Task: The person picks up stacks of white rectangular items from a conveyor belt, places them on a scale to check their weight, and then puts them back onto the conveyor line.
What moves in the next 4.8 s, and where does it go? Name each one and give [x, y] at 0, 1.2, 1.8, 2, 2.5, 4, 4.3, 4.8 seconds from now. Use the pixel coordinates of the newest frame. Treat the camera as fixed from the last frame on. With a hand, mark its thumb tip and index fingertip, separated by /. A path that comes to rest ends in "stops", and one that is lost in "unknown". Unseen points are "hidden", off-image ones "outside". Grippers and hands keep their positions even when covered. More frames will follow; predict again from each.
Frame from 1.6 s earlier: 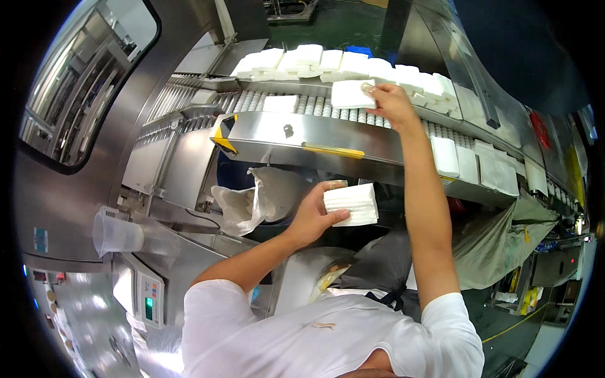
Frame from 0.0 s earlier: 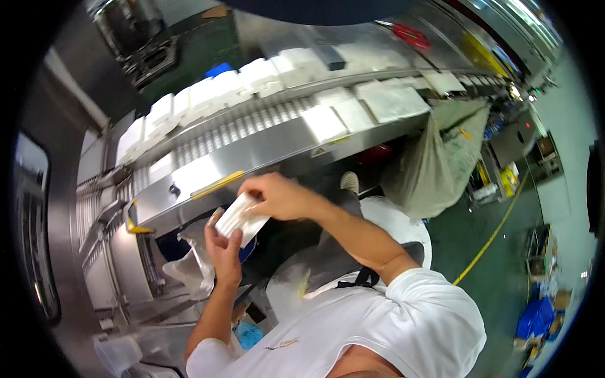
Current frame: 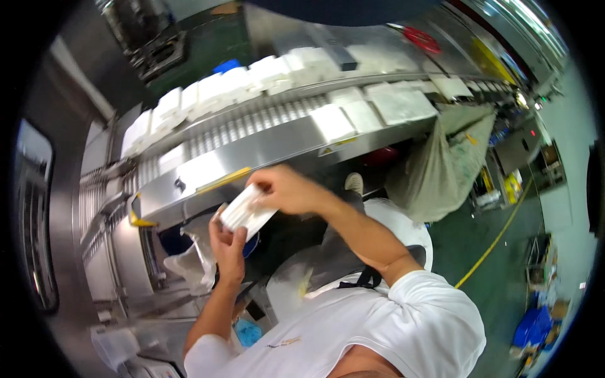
stack of white folded wipes: [248, 212] [273, 117] hidden hidden hidden hidden hidden hidden
stack of white folded wipes: hidden hidden hidden hidden [296, 113] [300, 135] stops
left hand: [243, 227]/[226, 210] [278, 247]/[260, 218] [280, 250]/[265, 219] [280, 252]/[267, 219] [289, 258]/[277, 223] [288, 270]/[278, 231] [288, 271]/[278, 232] [290, 276]/[281, 239]
right hand: [254, 205]/[253, 192] [322, 87]/[324, 72] [319, 76]/[315, 67] [321, 75]/[315, 67] [312, 122]/[301, 108] [323, 132]/[313, 110] [342, 60]/[339, 35] [336, 55]/[331, 34]

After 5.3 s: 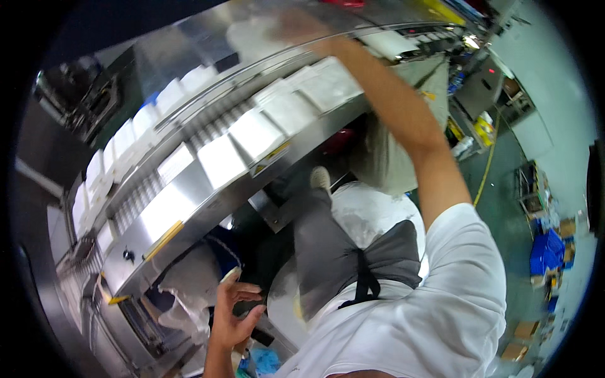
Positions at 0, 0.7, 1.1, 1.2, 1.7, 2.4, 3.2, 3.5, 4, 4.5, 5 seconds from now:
stack of white folded wipes: [255, 36] [247, 284] [253, 289] [254, 284] [251, 289] [305, 174] [378, 62] stops
left hand: [263, 307]/[237, 271] [245, 293]/[237, 273] [249, 293]/[241, 280] [249, 290]/[241, 282] [246, 291]/[237, 289] [249, 295]/[233, 277] [252, 289]/[236, 270] [268, 290]/[261, 281] [289, 301]/[281, 307] [276, 317]/[273, 317] [266, 324]/[270, 322]
right hand: [269, 48]/[260, 26] [261, 293]/[238, 267] [268, 288]/[249, 266] [267, 283]/[252, 262] [263, 288]/[251, 273] [324, 177]/[317, 163] [393, 61]/[399, 56] [386, 127]/[381, 122] [286, 240]/[286, 234] [279, 255]/[293, 250] [283, 258]/[285, 251]

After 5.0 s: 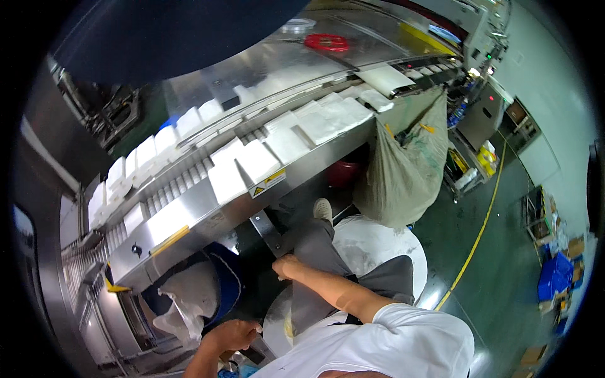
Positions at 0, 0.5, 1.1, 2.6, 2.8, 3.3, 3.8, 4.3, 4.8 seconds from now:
right hand: [281, 280]/[284, 274] [281, 280]/[283, 272] [281, 276]/[282, 271] [280, 272]/[278, 271] [276, 268]/[276, 266] [280, 279]/[279, 274] [278, 271]/[276, 271] [282, 278]/[280, 276] [281, 282]/[281, 276]

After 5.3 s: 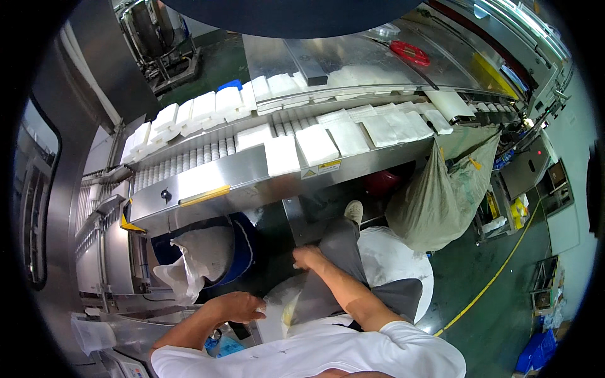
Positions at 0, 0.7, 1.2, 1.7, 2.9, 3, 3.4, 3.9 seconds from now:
black pouch with strap: hidden hidden hidden hidden [409, 309] [420, 310] [443, 335] [493, 276]
left hand: [267, 319]/[262, 312] [318, 316]/[324, 309] [349, 320]/[350, 318] [367, 326]/[363, 322] [282, 330]/[291, 333] [283, 338]/[291, 342] [272, 332]/[276, 336] [266, 327]/[261, 320]
right hand: [297, 266]/[302, 262] [326, 272]/[326, 267] [380, 319]/[379, 315] [400, 329]/[391, 322] [420, 311]/[413, 309] [431, 310]/[424, 306] [507, 309]/[500, 304] [573, 270]/[564, 251]

